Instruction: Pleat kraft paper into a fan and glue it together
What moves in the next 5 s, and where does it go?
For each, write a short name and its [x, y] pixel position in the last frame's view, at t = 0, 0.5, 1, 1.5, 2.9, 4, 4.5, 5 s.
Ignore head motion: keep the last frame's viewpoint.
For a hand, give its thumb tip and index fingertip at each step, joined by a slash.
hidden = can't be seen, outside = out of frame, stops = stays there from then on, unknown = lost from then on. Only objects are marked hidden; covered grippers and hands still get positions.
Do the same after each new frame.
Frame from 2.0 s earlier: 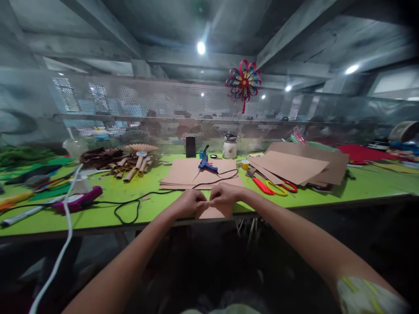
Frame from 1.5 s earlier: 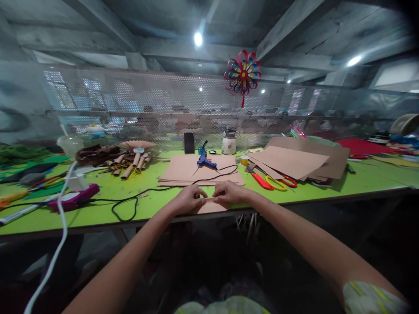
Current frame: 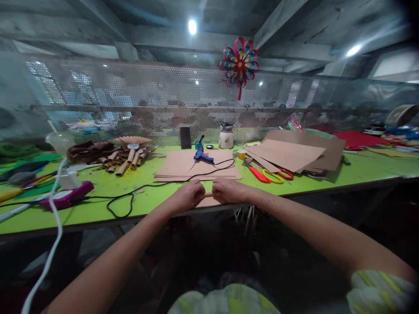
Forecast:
pleated kraft paper sheet: [209, 201] [210, 199] [211, 200] [210, 200] [206, 205] [212, 212] [211, 217] [207, 221]
left hand: [205, 194]/[203, 197] [206, 194]/[204, 197] [202, 199]/[204, 202] [199, 201]/[204, 199] [209, 195]/[204, 206] [203, 212]/[201, 219] [206, 215]/[208, 223] [197, 215]/[195, 223]
right hand: [218, 193]/[218, 196] [217, 194]/[216, 196] [227, 195]/[224, 198] [220, 199]/[222, 197] [225, 191]/[214, 175] [221, 193]/[225, 199] [219, 209]/[219, 210] [217, 214]/[213, 217]

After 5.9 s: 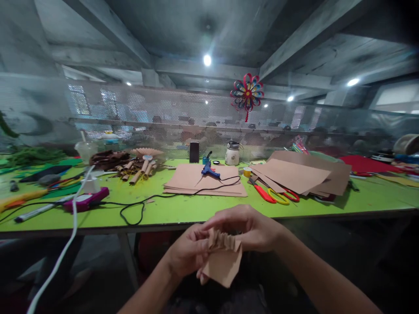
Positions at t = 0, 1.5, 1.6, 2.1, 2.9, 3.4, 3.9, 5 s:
pleated kraft paper sheet: [223, 257] [215, 215] stops
left hand: [207, 245]/[216, 247] [212, 211]/[211, 215] [212, 210]/[211, 214] [215, 210]/[212, 214] [216, 210]/[213, 216] [212, 211]/[211, 218] [203, 214]/[210, 216] [205, 216]/[214, 218]
right hand: [229, 258]/[205, 233] [217, 211]/[216, 212] [216, 211]/[216, 212] [218, 212]/[218, 213] [220, 211]/[220, 213] [225, 212]/[225, 214] [231, 211]/[231, 215] [231, 215]/[222, 213]

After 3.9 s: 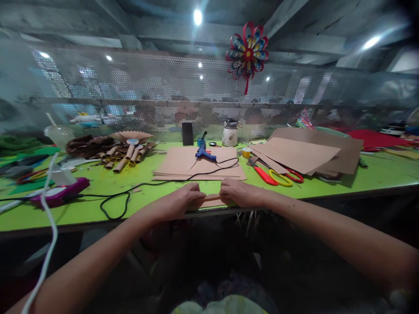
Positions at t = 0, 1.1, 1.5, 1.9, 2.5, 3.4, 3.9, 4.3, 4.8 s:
pleated kraft paper sheet: [212, 201] [210, 203] [211, 202] [206, 208] [219, 231] [213, 253] [210, 241] [212, 229] [219, 237]
left hand: [195, 204]/[203, 205] [197, 206]/[208, 208] [208, 196]/[205, 202] [211, 195]/[216, 212] [213, 241]/[213, 246] [196, 265]/[185, 276] [191, 254]/[180, 264] [197, 241]/[200, 240] [204, 259]/[222, 257]
right hand: [227, 198]/[227, 202] [228, 202]/[217, 201] [227, 200]/[219, 198] [227, 199]/[217, 196] [233, 236]/[221, 212] [234, 256]/[238, 252] [230, 243]/[227, 242] [228, 221]/[230, 226] [258, 228]/[222, 236]

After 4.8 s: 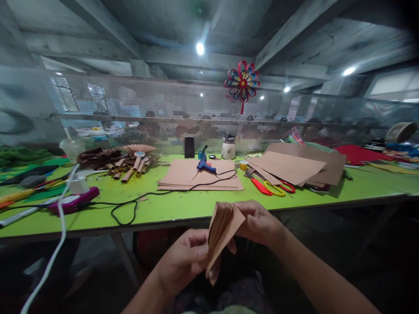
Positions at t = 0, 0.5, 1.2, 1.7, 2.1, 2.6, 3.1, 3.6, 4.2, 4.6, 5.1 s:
pleated kraft paper sheet: [221, 231] [218, 242] [210, 202] [211, 202] [213, 201] [213, 202] [214, 201] stops
left hand: [210, 249]/[224, 251] [217, 262]/[226, 276] [211, 199]/[210, 202] [208, 200]/[208, 202] [213, 201]/[210, 202] [214, 201]/[211, 203] [211, 200]/[210, 204] [207, 202]/[208, 207] [210, 200]/[210, 203] [204, 201]/[208, 206] [205, 203]/[207, 208]
right hand: [250, 220]/[224, 230] [222, 255]/[214, 248] [215, 200]/[213, 202] [216, 201]/[213, 203] [214, 203]/[212, 202] [215, 201]/[218, 204] [221, 200]/[223, 202] [231, 200]/[228, 204] [223, 200]/[223, 202] [227, 198]/[225, 201] [230, 201]/[228, 205]

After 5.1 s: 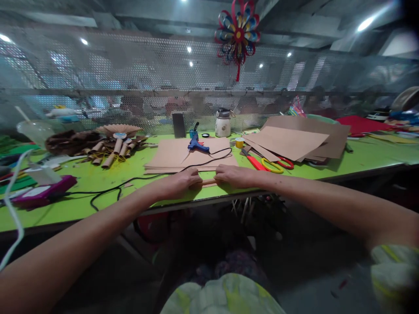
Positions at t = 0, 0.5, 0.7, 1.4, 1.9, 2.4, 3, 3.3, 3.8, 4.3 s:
pleated kraft paper sheet: [209, 182] [208, 183] [206, 185] [203, 188] [207, 184] [206, 170] [211, 190] [211, 192] [208, 204] [209, 205]
left hand: [195, 187]/[198, 191] [206, 182]/[203, 186] [204, 182]/[201, 186] [189, 188]/[197, 190] [202, 183]/[198, 188] [207, 173]/[204, 185] [215, 185]/[215, 202] [214, 189]/[214, 202] [214, 199]/[219, 201] [211, 213]/[219, 198]
right hand: [223, 183]/[221, 186] [208, 183]/[213, 183] [209, 183]/[212, 183] [224, 182]/[220, 186] [216, 182]/[214, 184] [210, 181]/[205, 158] [213, 178]/[210, 179] [214, 177]/[208, 175] [214, 178]/[207, 177] [210, 181]/[207, 177]

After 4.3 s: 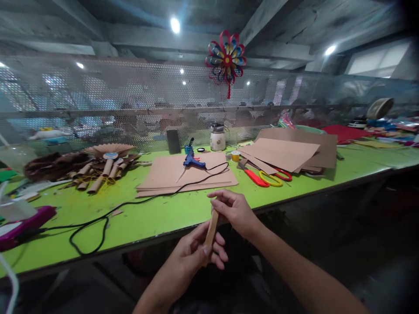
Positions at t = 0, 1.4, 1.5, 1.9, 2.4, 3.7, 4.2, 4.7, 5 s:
pleated kraft paper sheet: [211, 233] [218, 234] [220, 238] [223, 275] [223, 247] [200, 182] [204, 191] [202, 182] [203, 177]
left hand: [214, 243]/[221, 223] [221, 243]/[222, 248] [219, 251]/[222, 250] [205, 303]/[209, 293] [223, 262]/[226, 255] [199, 181]/[197, 190] [201, 189]/[197, 195] unknown
right hand: [211, 204]/[207, 198] [219, 232]/[217, 211] [225, 229]/[223, 217] [253, 252]/[251, 249] [240, 240]/[234, 239] [205, 181]/[208, 187] [204, 194]/[211, 196] [210, 181]/[215, 187] [212, 171]/[212, 177]

